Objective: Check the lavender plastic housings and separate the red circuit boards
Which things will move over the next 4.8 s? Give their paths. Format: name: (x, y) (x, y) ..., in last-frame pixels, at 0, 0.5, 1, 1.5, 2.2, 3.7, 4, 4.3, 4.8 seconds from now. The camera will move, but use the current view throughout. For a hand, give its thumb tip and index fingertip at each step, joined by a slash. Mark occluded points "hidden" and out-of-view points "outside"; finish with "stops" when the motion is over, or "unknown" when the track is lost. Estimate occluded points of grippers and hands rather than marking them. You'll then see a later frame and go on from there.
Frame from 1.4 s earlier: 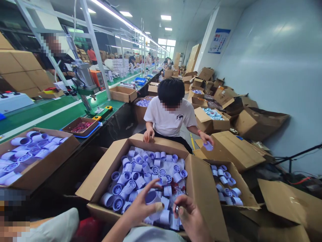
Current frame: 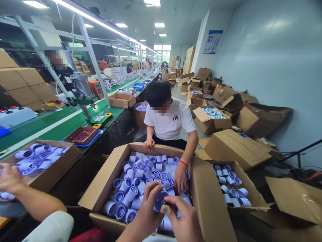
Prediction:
lavender plastic housing: (160, 200) (165, 201) (167, 203) (166, 196) (172, 197) hidden hidden hidden hidden
lavender plastic housing: hidden hidden hidden hidden hidden (133, 192) (161, 212) (167, 201) (166, 206)
red circuit board with wires: hidden hidden hidden hidden hidden (181, 191) (180, 189) (175, 206) (172, 191)
left hand: (160, 203)/(163, 188) (162, 199)/(168, 190) (169, 201)/(169, 193) (166, 199)/(168, 188) (170, 200)/(172, 190) (136, 193)/(134, 186) (163, 200)/(165, 203) (168, 186)/(173, 187) (172, 211)/(173, 209)
right hand: (163, 207)/(161, 202) (168, 204)/(160, 200) (170, 201)/(171, 182) (165, 194)/(165, 187) (170, 199)/(171, 191) (182, 184)/(180, 190) (182, 185)/(178, 189) (175, 204)/(175, 212) (172, 195)/(170, 189)

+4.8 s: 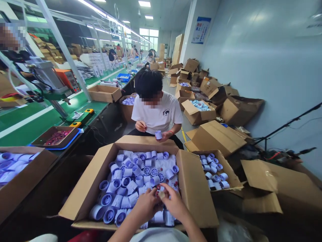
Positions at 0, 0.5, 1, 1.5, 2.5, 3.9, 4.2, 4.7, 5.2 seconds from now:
lavender plastic housing: (155, 204) (157, 203) (147, 203) (155, 215) (152, 187) (162, 202) (161, 204) (162, 198) (163, 196)
red circuit board with wires: (160, 189) (166, 185) (174, 188) (174, 190) (176, 216) (161, 208) hidden hidden hidden
left hand: (161, 208)/(162, 205) (159, 206)/(158, 206) (149, 201)/(150, 191) (158, 217)/(160, 197) (148, 179)/(154, 182) (159, 195)/(164, 194) (158, 193)/(164, 196) (158, 192)/(160, 191) (160, 192)/(160, 189)
right hand: (161, 194)/(158, 187) (164, 191)/(167, 191) (172, 190)/(174, 184) (175, 193)/(179, 188) (175, 223)/(172, 212) (166, 206)/(160, 201) (166, 206)/(158, 200) (165, 199)/(163, 189) (166, 198)/(162, 187)

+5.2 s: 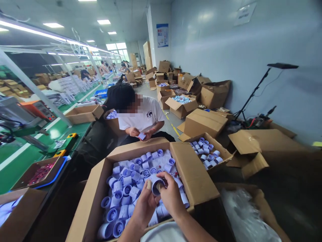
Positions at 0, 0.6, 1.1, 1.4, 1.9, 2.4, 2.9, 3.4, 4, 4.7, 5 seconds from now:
lavender plastic housing: (157, 185) (160, 190) (198, 156) hidden hidden hidden hidden hidden hidden hidden hidden
lavender plastic housing: hidden hidden hidden hidden (131, 199) (146, 204) (150, 196) (149, 199) (149, 214) (152, 219) (152, 218)
red circuit board with wires: hidden hidden hidden hidden hidden (164, 182) (156, 187) (161, 190) (176, 185) (192, 191) (190, 192)
left hand: (153, 182)/(154, 180) (159, 185)/(158, 184) (143, 190)/(141, 186) (140, 190)/(142, 190) (135, 197)/(137, 195) (144, 191)/(146, 194) (152, 183)/(157, 184) (149, 183)/(156, 185) (144, 196)/(157, 204) outside/(159, 213) outside/(159, 213)
right hand: (161, 186)/(156, 178) (162, 190)/(159, 182) (199, 157)/(197, 161) (180, 163)/(181, 167) (166, 178)/(167, 180) (162, 178)/(163, 181) (156, 190)/(154, 187) (163, 190)/(160, 190) (176, 183)/(173, 184) (191, 190)/(182, 194) (195, 192)/(186, 189)

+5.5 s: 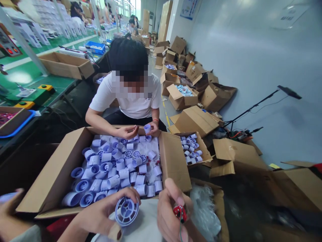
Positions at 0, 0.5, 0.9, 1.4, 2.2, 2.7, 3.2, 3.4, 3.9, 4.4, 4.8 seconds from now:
lavender plastic housing: (127, 212) (127, 212) (126, 215) (126, 221) (123, 222) (117, 225) (120, 226) (121, 225) (124, 226) (122, 223) (112, 217)
red circuit board with wires: (180, 213) (178, 220) (174, 220) (172, 223) (145, 228) (140, 225) (138, 235) (138, 234) (140, 237) (140, 233) (164, 210)
left hand: (117, 240)/(135, 206) (118, 237)/(136, 206) (117, 241)/(136, 210) outside/(136, 225) outside/(148, 212) (142, 241)/(134, 223) outside/(134, 228) outside/(137, 227) outside/(138, 232) outside/(139, 226) (96, 240)/(124, 199)
right hand: (185, 205)/(179, 204) (184, 207)/(165, 211) (183, 208)/(170, 213) (176, 208)/(160, 211) (147, 215)/(151, 211) (149, 224)/(145, 213) (143, 233)/(141, 227) (143, 235)/(144, 226) outside/(147, 231) (144, 238)/(145, 224) (165, 228)/(164, 207)

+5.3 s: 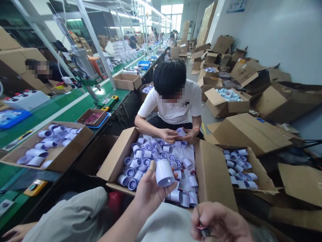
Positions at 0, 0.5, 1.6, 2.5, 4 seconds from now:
lavender plastic housing: (164, 173) (165, 170) (176, 180) (181, 182) (184, 183)
red circuit board with wires: (208, 220) (195, 222) hidden hidden hidden
left hand: (156, 161)/(168, 165) (157, 158)/(166, 165) (171, 167)/(176, 167) (177, 169)/(181, 174) (186, 175)/(189, 181)

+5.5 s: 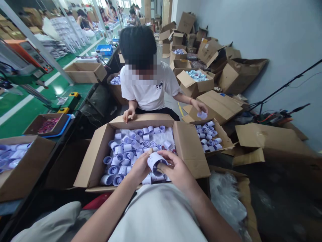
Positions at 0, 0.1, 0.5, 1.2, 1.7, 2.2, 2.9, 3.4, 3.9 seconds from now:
lavender plastic housing: (157, 164) (158, 165) (174, 160) hidden hidden hidden hidden hidden hidden
lavender plastic housing: hidden hidden hidden (128, 163) (134, 178) (145, 183) (148, 174) (147, 189) (140, 165)
red circuit board with wires: hidden hidden hidden hidden hidden (157, 169) (163, 163) (177, 159) (181, 183)
left hand: (157, 151)/(154, 156) (158, 152)/(156, 157) (155, 157)/(153, 160) (132, 164)/(129, 160) (137, 172)/(137, 173) (153, 168)/(155, 174) (156, 167)/(156, 172) (151, 189)/(156, 175) (147, 172)/(144, 153)
right hand: (156, 165)/(155, 154) (157, 166)/(156, 154) (177, 159)/(176, 155) (161, 160)/(161, 161) (161, 163)/(162, 165) (155, 172)/(152, 174) (160, 164)/(162, 163) (179, 159)/(174, 157) (185, 182)/(176, 183)

